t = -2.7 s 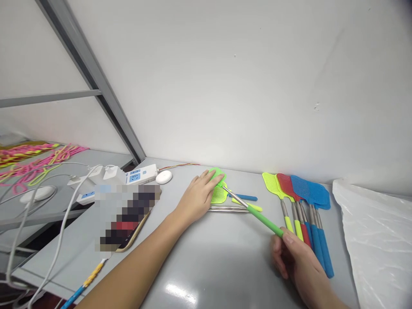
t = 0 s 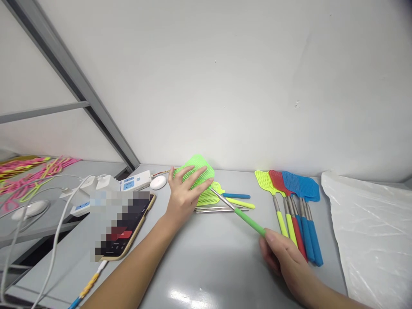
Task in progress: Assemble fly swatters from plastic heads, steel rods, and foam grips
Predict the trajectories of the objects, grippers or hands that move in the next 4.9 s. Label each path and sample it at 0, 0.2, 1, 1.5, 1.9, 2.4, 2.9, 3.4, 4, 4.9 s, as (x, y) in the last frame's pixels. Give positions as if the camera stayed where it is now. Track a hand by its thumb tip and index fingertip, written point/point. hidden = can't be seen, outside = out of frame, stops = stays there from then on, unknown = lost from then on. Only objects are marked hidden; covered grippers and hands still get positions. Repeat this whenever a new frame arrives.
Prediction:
green telescopic fly swatter: (227, 202) (225, 200) (219, 205) (220, 207) (221, 209) (222, 203) (223, 204) (227, 209) (225, 208) (226, 204)
left hand: (199, 185)/(213, 181) (204, 186)/(205, 169) (191, 174)/(191, 169) (203, 180)/(210, 182) (204, 184)/(211, 187) (201, 181)/(205, 181) (204, 183)/(212, 185) (210, 187)/(219, 192) (215, 189)/(226, 196) (219, 193)/(230, 195)
right hand: (264, 232)/(272, 264) (263, 234)/(269, 263) (253, 240)/(262, 265) (249, 254)/(254, 272) (248, 252)/(257, 273) (258, 242)/(248, 237) (258, 240)/(253, 248) (260, 239)/(256, 258) (255, 243)/(249, 260) (250, 239)/(264, 265)

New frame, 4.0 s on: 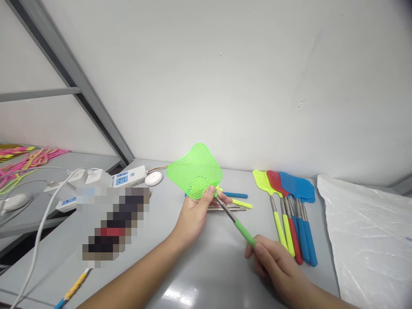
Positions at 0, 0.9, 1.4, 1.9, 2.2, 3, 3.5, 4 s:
green telescopic fly swatter: (225, 208) (225, 204) (226, 201) (226, 200) (224, 199) (220, 196) (209, 190) (202, 185)
left hand: (215, 188)/(227, 195) (219, 192)/(230, 194) (220, 194)/(232, 192) (221, 194)/(232, 195) (219, 191)/(228, 195) (218, 191)/(228, 197) (197, 174)/(204, 176) (196, 173)/(202, 181)
right hand: (254, 243)/(247, 260) (249, 239)/(262, 265) (249, 237)/(250, 241) (251, 233)/(251, 239) (251, 234)/(250, 241) (252, 237)/(252, 244) stops

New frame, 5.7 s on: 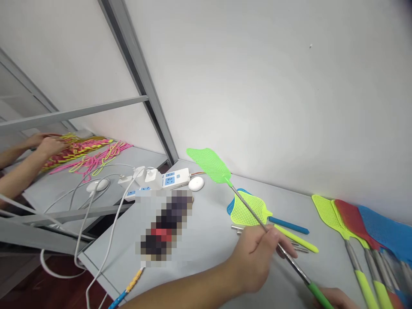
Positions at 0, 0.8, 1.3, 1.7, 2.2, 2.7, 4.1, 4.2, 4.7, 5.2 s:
green telescopic fly swatter: (261, 225) (259, 217) (249, 204) (246, 202) (248, 209) (251, 224) (237, 214) (233, 219) (230, 205) (232, 217)
left hand: (275, 227)/(301, 256) (265, 215)/(286, 239) (263, 211)/(279, 227) (253, 198)/(275, 206) (266, 210)/(283, 218) (277, 225)/(295, 251) (258, 212)/(262, 239) (264, 215)/(264, 244) (244, 199)/(245, 224) (274, 221)/(276, 252)

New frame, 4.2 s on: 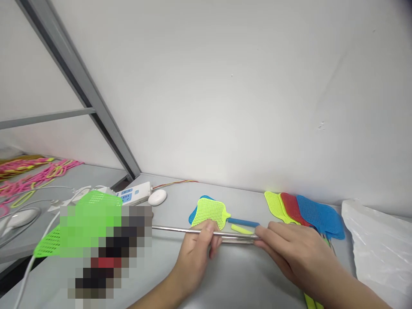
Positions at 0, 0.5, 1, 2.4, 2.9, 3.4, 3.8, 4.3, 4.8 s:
green telescopic fly swatter: (180, 230) (178, 216) (178, 228) (167, 236) (165, 237) (166, 221) (163, 238) (168, 213) (156, 215)
left hand: (211, 220)/(211, 249) (194, 207)/(195, 232) (219, 224)/(221, 255) (213, 224)/(202, 246) (220, 229)/(212, 257) (213, 219)/(213, 246) (220, 226)/(206, 249) (205, 207)/(204, 232) (212, 213)/(208, 239)
right hand: (261, 239)/(260, 238) (267, 228)/(263, 225) (259, 239)/(258, 240) (263, 236)/(270, 239) (257, 245)/(268, 253) (261, 238)/(270, 245) (262, 244)/(274, 252) (269, 235)/(279, 241) (260, 245)/(270, 253)

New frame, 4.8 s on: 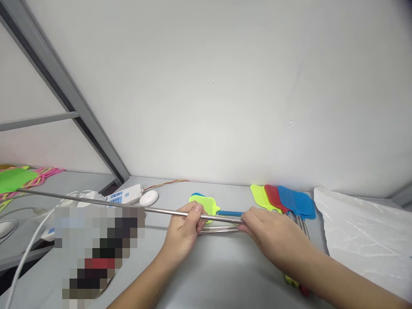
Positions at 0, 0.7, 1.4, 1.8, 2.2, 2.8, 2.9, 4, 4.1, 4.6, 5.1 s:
green telescopic fly swatter: (149, 209) (145, 201) (150, 205) (156, 211) (166, 205) (177, 205) (179, 205) (205, 195) (208, 197) (229, 200) (236, 199)
left hand: (200, 204)/(198, 228) (177, 194)/(176, 216) (193, 201)/(197, 219) (189, 202)/(195, 220) (183, 197)/(189, 215) (153, 190)/(173, 203) (151, 189)/(170, 203) (181, 190)/(189, 189) (173, 189)/(183, 188) (152, 189)/(166, 187) (170, 188)/(177, 189)
right hand: (242, 227)/(251, 233) (258, 219)/(268, 225) (278, 235)/(266, 216) (267, 223)/(269, 218) (283, 229)/(291, 237) (293, 224)/(292, 225) (293, 225)/(295, 227) (301, 212)/(293, 207) (302, 212)/(294, 207) (300, 214)/(296, 209) (314, 211)/(311, 207)

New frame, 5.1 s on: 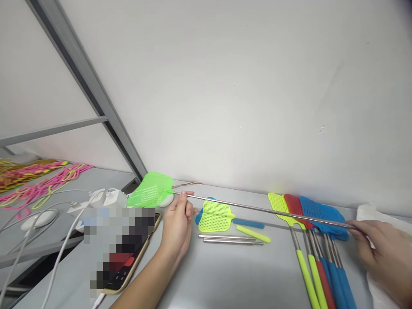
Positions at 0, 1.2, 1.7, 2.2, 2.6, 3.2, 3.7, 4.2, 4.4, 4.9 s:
green telescopic fly swatter: (254, 209) (272, 216) (259, 214) (263, 218) (273, 232) (238, 219) (250, 235) (248, 226) (250, 223) (246, 230)
left hand: (187, 193)/(194, 194) (200, 200)/(209, 198) (181, 194)/(192, 194) (183, 198)/(197, 201) (206, 212)/(222, 218) (174, 193)/(190, 198) (203, 212)/(221, 223) (192, 201)/(197, 201) (199, 198)/(197, 196) (209, 201)/(206, 211)
right hand: (347, 230)/(343, 225) (338, 231)/(330, 224) (329, 231)/(324, 223) (335, 235)/(328, 228) (319, 247)/(309, 236) (321, 248)/(322, 246) (316, 263)/(313, 260) (312, 258)/(308, 251) (316, 261)/(309, 253) (312, 272)/(305, 263)

